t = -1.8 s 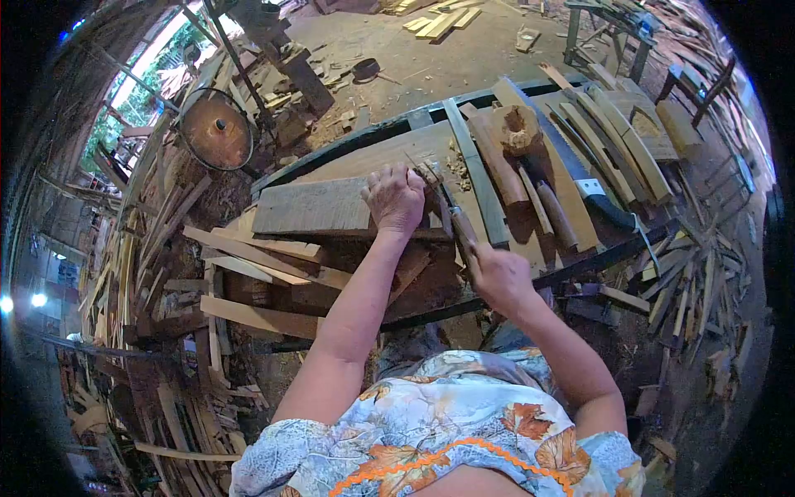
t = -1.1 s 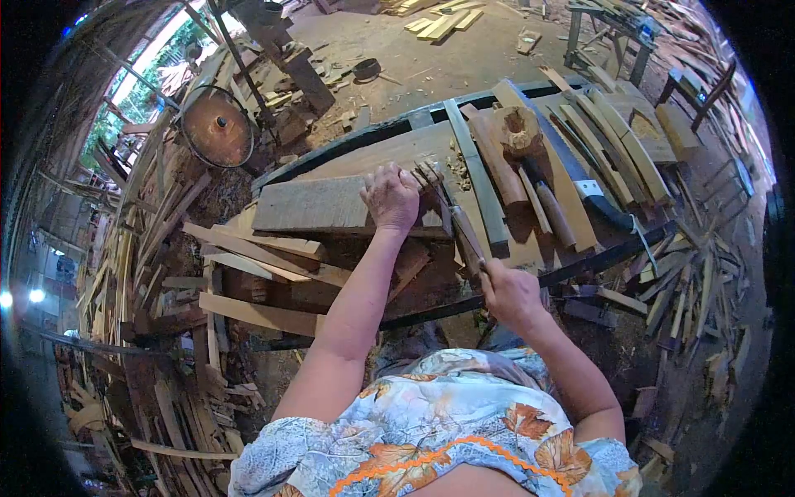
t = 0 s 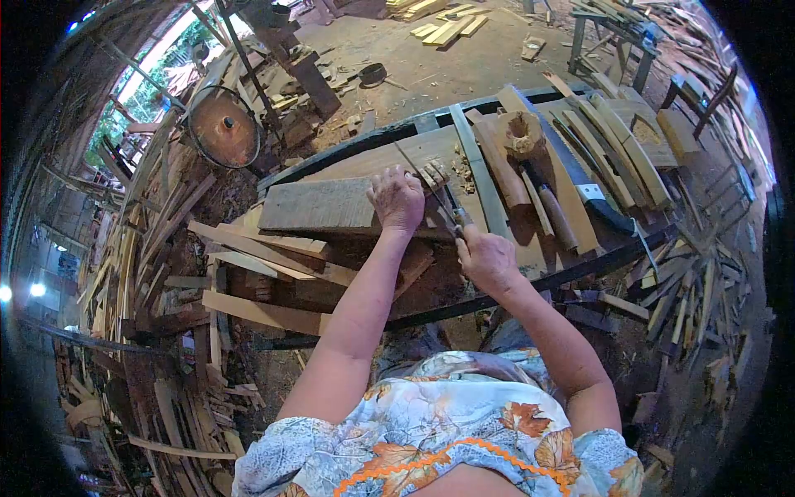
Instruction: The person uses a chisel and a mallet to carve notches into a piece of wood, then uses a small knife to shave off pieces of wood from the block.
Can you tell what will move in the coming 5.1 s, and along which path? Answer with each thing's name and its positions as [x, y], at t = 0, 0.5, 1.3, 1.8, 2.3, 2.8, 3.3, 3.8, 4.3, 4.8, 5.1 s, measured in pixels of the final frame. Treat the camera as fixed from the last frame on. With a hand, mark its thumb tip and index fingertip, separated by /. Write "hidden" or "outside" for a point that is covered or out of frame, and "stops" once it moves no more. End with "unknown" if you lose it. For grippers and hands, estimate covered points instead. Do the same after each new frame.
small notched wooden piece: [425, 179] [425, 178] [426, 178] [426, 177] [426, 177] [425, 178] [429, 177] [423, 181] [411, 190] [382, 221] [376, 226]
long flat metal file: [432, 193] [424, 184] [420, 176] [420, 176] [441, 206] [460, 231] [434, 196] [513, 189] stops
left hand: [408, 176]/[401, 172] [409, 177]/[403, 174] [410, 177]/[403, 175] [410, 175]/[403, 173] [409, 176]/[402, 173] [410, 178]/[402, 176] [410, 178]/[403, 174] [417, 177]/[402, 171] [409, 218]/[389, 189] [366, 241]/[358, 225] [361, 248]/[350, 234]
right hand: [460, 241]/[468, 239] [459, 229]/[459, 226] [451, 222]/[455, 221] [448, 217]/[451, 217] [474, 251]/[475, 248] [488, 279]/[488, 271] [461, 236]/[464, 238] [525, 243]/[528, 246] [515, 242]/[517, 251] stops

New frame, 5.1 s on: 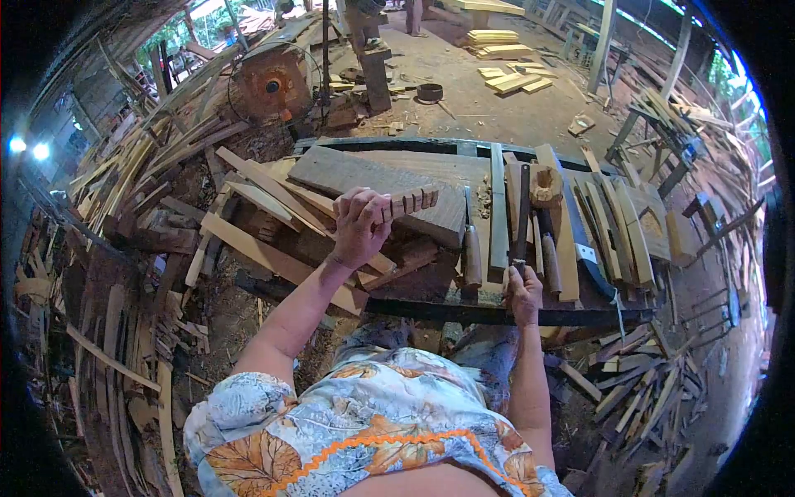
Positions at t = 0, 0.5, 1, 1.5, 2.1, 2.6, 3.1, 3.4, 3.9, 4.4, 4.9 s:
small notched wooden piece: [409, 201] [412, 193] [419, 197] [435, 194] [447, 191] [449, 188] stops
long flat metal file: [523, 220] [522, 219] [523, 219] [523, 219] [522, 219] [469, 188] [462, 188] [474, 221] [458, 179] [472, 218] [453, 166]
left hand: [388, 216]/[387, 197] [398, 207]/[395, 196] [396, 199]/[401, 208] [415, 195]/[415, 201] [446, 186]/[437, 171] [447, 183]/[440, 182] stops

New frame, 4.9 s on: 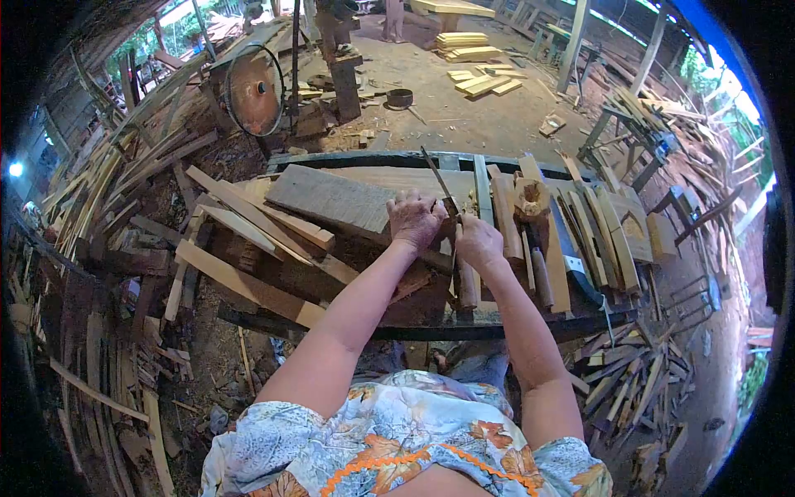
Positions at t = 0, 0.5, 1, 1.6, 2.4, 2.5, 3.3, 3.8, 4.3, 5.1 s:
long flat metal file: [445, 188] [461, 226] [468, 243] [466, 236] [470, 244] [461, 218] [452, 193] [456, 208] [474, 249] [456, 205]
right hand: [459, 228]/[466, 229] [477, 276]/[483, 276] [482, 297]/[489, 294] [481, 290]/[486, 289] [486, 299]/[491, 297] [477, 267]/[481, 269] [466, 237]/[467, 239] [474, 260]/[476, 258] [485, 304]/[491, 306] [472, 251]/[472, 250]

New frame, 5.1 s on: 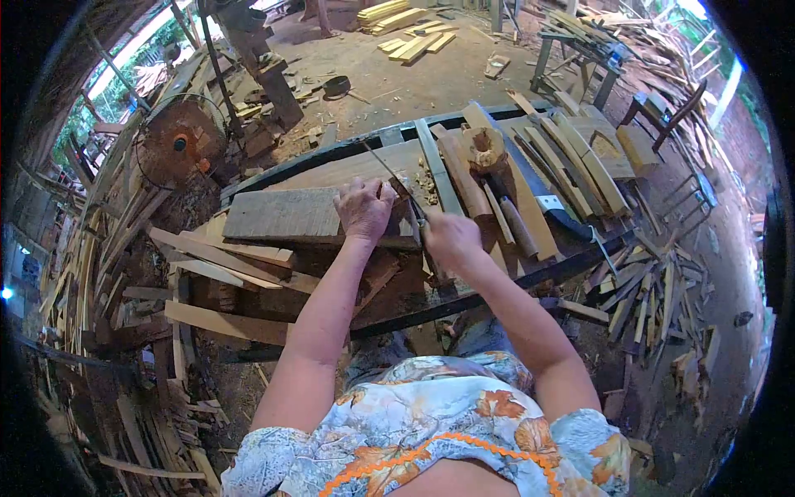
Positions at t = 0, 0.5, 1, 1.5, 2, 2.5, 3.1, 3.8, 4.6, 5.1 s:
long flat metal file: [399, 183] [430, 225] [426, 221] [404, 192] [391, 172] [400, 187] [410, 198] [410, 197] [398, 178] [419, 205]
right hand: [430, 225]/[431, 223] [460, 279]/[463, 272] [457, 274]/[462, 276] [437, 241]/[440, 243] [421, 213]/[422, 213] [427, 227]/[435, 228] [444, 247]/[449, 245] [443, 244]/[445, 240] [425, 222]/[428, 222] [449, 256]/[454, 254]

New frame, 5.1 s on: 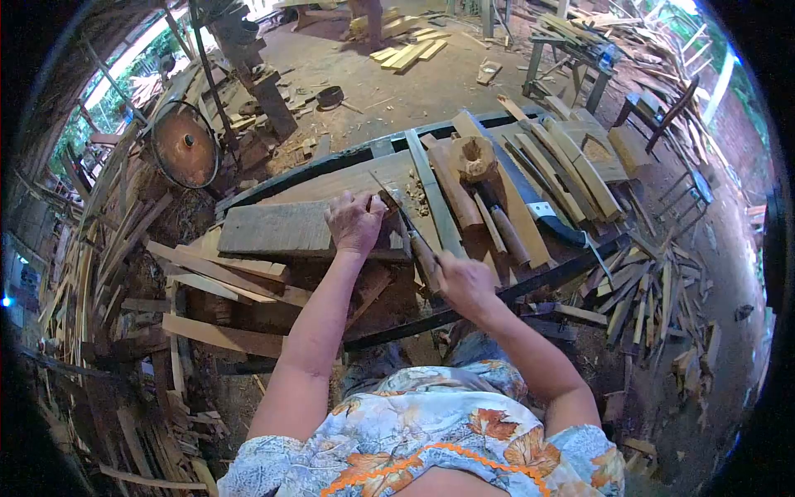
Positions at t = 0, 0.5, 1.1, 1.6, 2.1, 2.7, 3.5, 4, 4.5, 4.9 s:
long flat metal file: [407, 217] [420, 237] [409, 221] [380, 184] [384, 190] [399, 207] [385, 186] [397, 203] [416, 231] [379, 181]
right hand: [439, 268]/[444, 266] [452, 290]/[454, 281] [441, 270]/[444, 269] [411, 231]/[415, 231] [416, 232]/[419, 232] [427, 248]/[429, 247] [407, 222]/[406, 221] [424, 252]/[429, 252] [448, 284]/[448, 270] [413, 226]/[413, 227]

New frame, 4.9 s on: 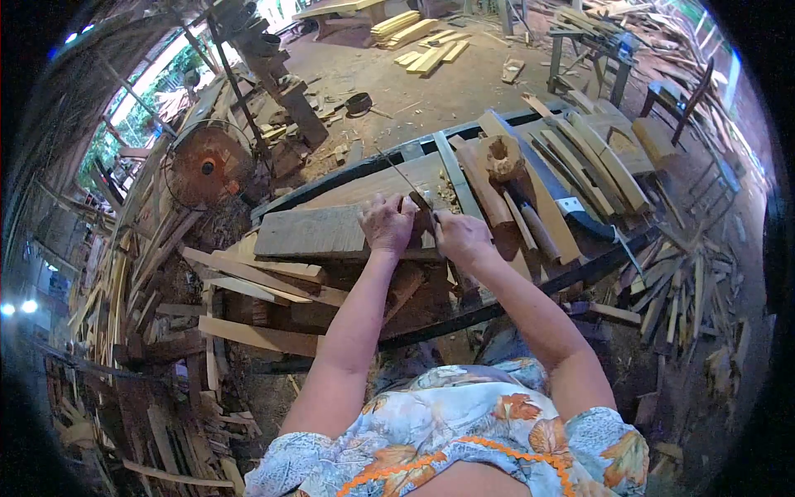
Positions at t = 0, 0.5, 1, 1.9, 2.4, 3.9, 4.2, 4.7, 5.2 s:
long flat metal file: [409, 183] [417, 191] [449, 231] [413, 189] [442, 225] [412, 189] [431, 212] [404, 178] [420, 196]
right hand: [444, 225]/[444, 226] [449, 229]/[447, 227] [482, 283]/[487, 278] [439, 221]/[443, 221] [475, 273]/[481, 270] [441, 224]/[447, 226] [464, 258]/[469, 255] [436, 215]/[437, 216] [456, 239]/[456, 236]

